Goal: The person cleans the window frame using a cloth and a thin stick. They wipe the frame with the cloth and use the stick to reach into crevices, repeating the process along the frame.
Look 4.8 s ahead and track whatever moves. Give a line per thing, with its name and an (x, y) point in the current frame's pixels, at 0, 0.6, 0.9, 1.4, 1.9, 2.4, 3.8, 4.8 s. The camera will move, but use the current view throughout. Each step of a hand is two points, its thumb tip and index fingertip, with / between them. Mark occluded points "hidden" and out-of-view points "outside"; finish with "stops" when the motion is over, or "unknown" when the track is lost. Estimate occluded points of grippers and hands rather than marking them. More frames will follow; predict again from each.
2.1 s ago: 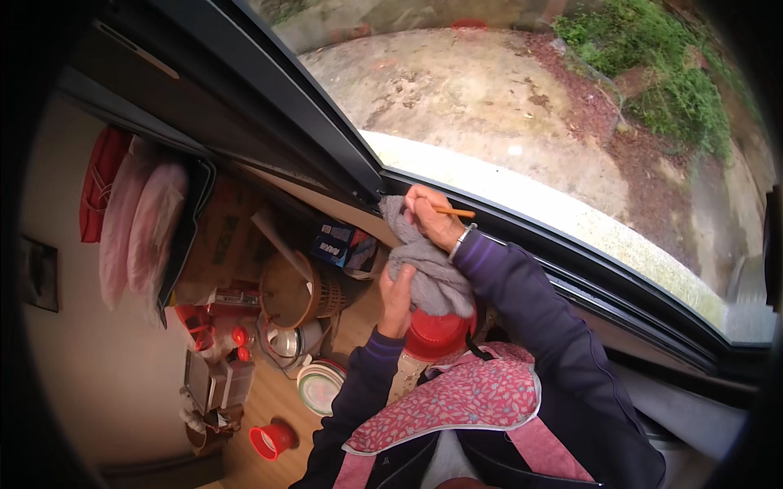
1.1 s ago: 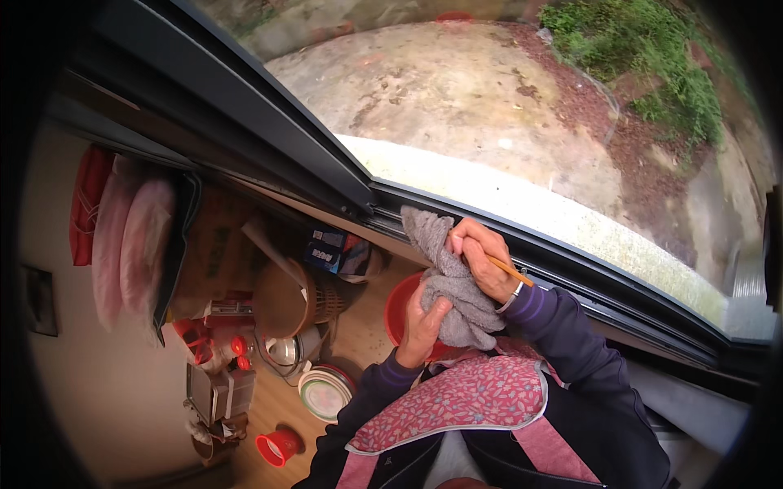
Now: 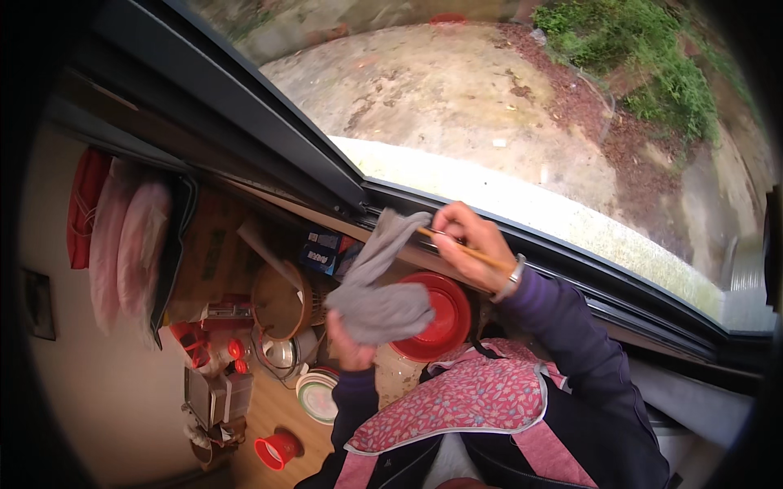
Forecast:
grey cloth: (379, 300) (313, 343) (323, 335) (331, 331) (340, 330) (348, 330) (376, 337) (382, 332)
thin wooden stick: (460, 247) (428, 224) (449, 230) (456, 230) (407, 232) (392, 209) (418, 213) (386, 210)
left hand: (331, 309)/(346, 288) (269, 363)/(276, 335) (279, 353)/(289, 323) (285, 347)/(297, 318) unknown
right hand: (445, 236)/(446, 232) (422, 248)/(416, 216) (459, 248)/(448, 222) (473, 247)/(464, 234) (450, 248)/(444, 243) (424, 230)/(417, 220) (465, 237)/(454, 223) (416, 233)/(411, 220)

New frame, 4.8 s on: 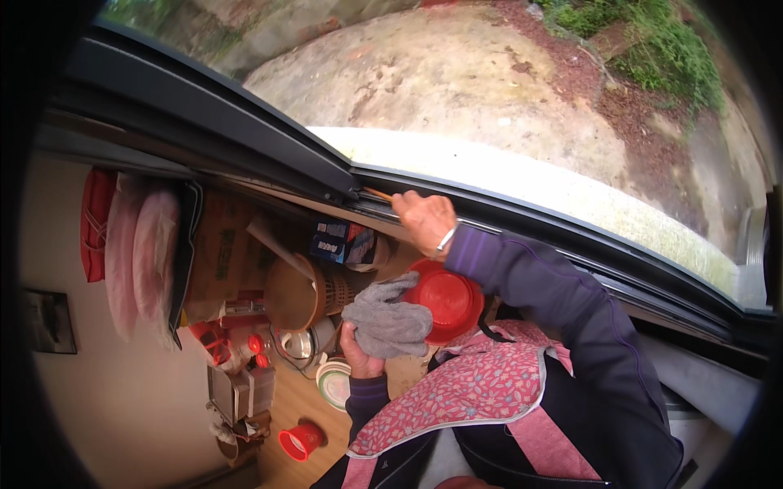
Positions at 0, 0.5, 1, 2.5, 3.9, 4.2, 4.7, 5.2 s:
grey cloth: (388, 319) (394, 320) (400, 325) (412, 323) (420, 325) (420, 330) (424, 322) (425, 323)
thin wooden stick: (380, 196) (400, 203) (420, 204) (370, 203) (358, 198) (397, 215) stops
left hand: (349, 320)/(361, 301) (359, 318)/(372, 299) (368, 322)/(380, 306) (381, 318)/(392, 304) (390, 318)/(402, 303) (391, 325)/(403, 309) (396, 317)/(408, 302) (397, 316)/(410, 302)
right hand: (413, 217)/(407, 204) (446, 229)/(432, 210) (455, 226)/(444, 209) (400, 227)/(392, 212) (372, 220)/(369, 215) (439, 235)/(430, 228) (443, 235)/(429, 225) (437, 240)/(425, 225)

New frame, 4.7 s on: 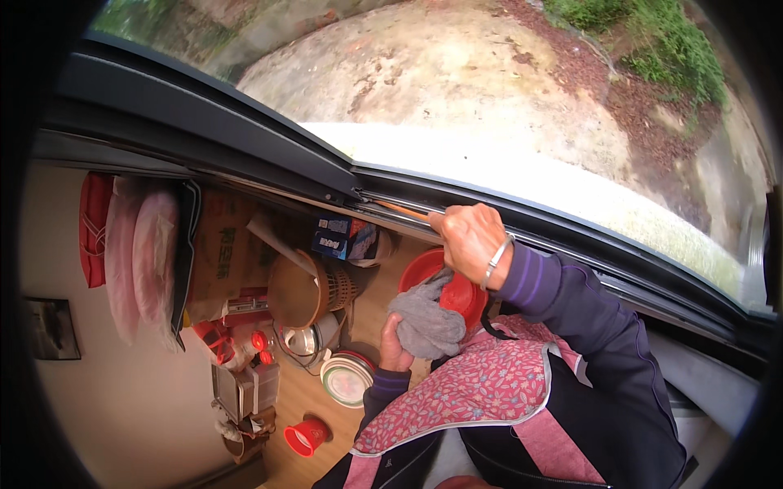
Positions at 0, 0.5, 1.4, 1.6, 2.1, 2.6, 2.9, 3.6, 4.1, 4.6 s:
grey cloth: (427, 319) (428, 320) (429, 323) (424, 332) (440, 362) (459, 379) (448, 379) (439, 376) (436, 378) (456, 415)
thin wooden stick: (406, 211) (402, 209) (373, 242) (331, 277) (312, 348) (340, 339) (344, 335) (344, 337) (369, 372) (352, 376)
left hand: (399, 314)/(411, 298) (400, 313)/(413, 298) (404, 315)/(415, 297) (404, 320)/(412, 305) (421, 363)/(423, 343) (441, 390)/(441, 372) (426, 390)/(431, 372) (425, 375)/(422, 371) (398, 378)/(412, 370) (427, 423)/(443, 413)
right hand: (447, 232)/(433, 222) (441, 236)/(428, 221) (446, 282)/(424, 259) (410, 302)/(382, 284) (342, 329)/(332, 330) (350, 328)/(346, 329) (350, 324)/(347, 324) (352, 334)/(352, 336) (371, 373)/(376, 375) (350, 376)/(353, 374)

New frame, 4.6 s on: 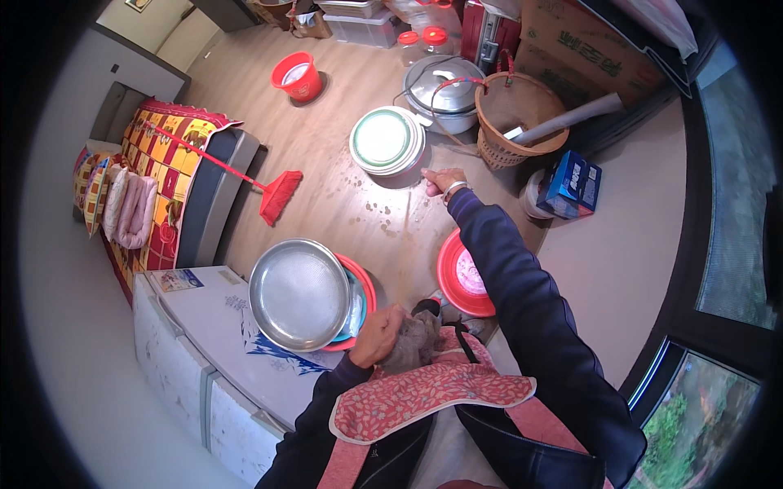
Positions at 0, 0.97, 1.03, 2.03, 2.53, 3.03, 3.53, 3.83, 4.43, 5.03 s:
grey cloth: (412, 342) (473, 342) (484, 341) (541, 340) (542, 353) (544, 352) (555, 363) (548, 365) (546, 371) (546, 373)
thin wooden stick: (425, 175) (589, 265) (619, 270) (668, 347) (661, 381) (648, 382) (660, 379) (667, 370) (668, 371) (649, 396)
left hand: (400, 307)/(407, 319) (506, 310)/(493, 315) (515, 305)/(504, 315) (558, 315)/(557, 332) (563, 332)/(558, 349) (565, 335)/(560, 343) (569, 352)/(573, 344) (564, 354)/(567, 347) (562, 362)/(566, 358) (560, 364)/(563, 361)
right hand: (425, 173)/(427, 175) (554, 297)/(546, 294) (581, 318)/(576, 311) (644, 368)/(659, 358) (629, 414)/(646, 401) (619, 406)/(638, 395) (627, 407)/(643, 396) (639, 391)/(656, 382) (643, 390)/(653, 384) (617, 426)/(633, 413)

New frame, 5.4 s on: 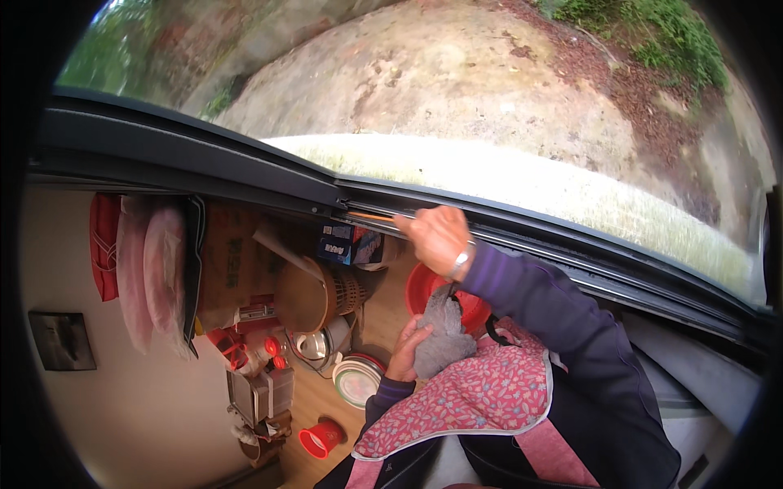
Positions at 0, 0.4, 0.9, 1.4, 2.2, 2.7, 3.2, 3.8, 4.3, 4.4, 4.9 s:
grey cloth: (443, 334) (448, 332) (442, 335) (446, 336) (433, 332) (385, 315) (377, 331) (394, 341) (431, 330) (445, 331) (456, 317)
thin wooden stick: (374, 218) (401, 231) (368, 224) (391, 236) (362, 224) (484, 305) (471, 306) (453, 327) (489, 326) (484, 325) (533, 350)
left hand: (429, 328)/(433, 316) (436, 323)/(440, 314) (429, 324)/(433, 313) (434, 320)/(439, 311) (413, 321)/(412, 302) (368, 317)/(366, 303) (338, 314)/(344, 303) (377, 316)/(391, 301) (428, 313)/(457, 290) (453, 317)/(485, 294) (449, 295)/(475, 275)
right hand: (419, 232)/(404, 223) (465, 257)/(440, 234) (406, 244)/(407, 243) (430, 257)/(427, 253) (395, 240)/(396, 238) (534, 319)/(537, 315) (510, 319)/(512, 316) (497, 341)/(500, 337) (520, 341)/(522, 340) (506, 334)/(509, 335) (578, 376)/(573, 379)

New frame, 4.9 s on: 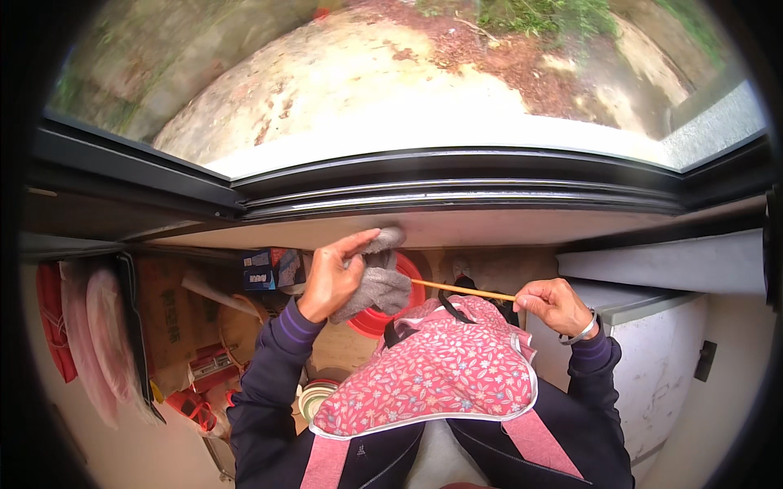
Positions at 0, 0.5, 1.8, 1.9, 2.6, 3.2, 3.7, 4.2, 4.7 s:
grey cloth: (374, 279) (403, 293) (639, 264) (639, 266) (614, 280) (601, 279) (589, 263) (379, 258) (189, 292)
thin wooden stick: (464, 290) (464, 293) (677, 241) (678, 239) (670, 284) (656, 331) (564, 293) (445, 246) (222, 287)
left hand: (361, 259)/(379, 233) (394, 281)/(436, 247) (647, 257)/(645, 263) (647, 253)/(645, 259) (625, 279)/(623, 274) (579, 339)/(596, 328) (587, 260)/(595, 263) (333, 257)/(350, 247) (155, 338)/(150, 298)
right hand: (520, 298)/(518, 304) (500, 307)/(498, 309) (685, 261)/(680, 256) (687, 255)/(682, 249) (678, 205)/(673, 210) (672, 283)/(661, 279) (651, 198)/(651, 208) (459, 218)/(466, 219) (217, 264)/(219, 258)

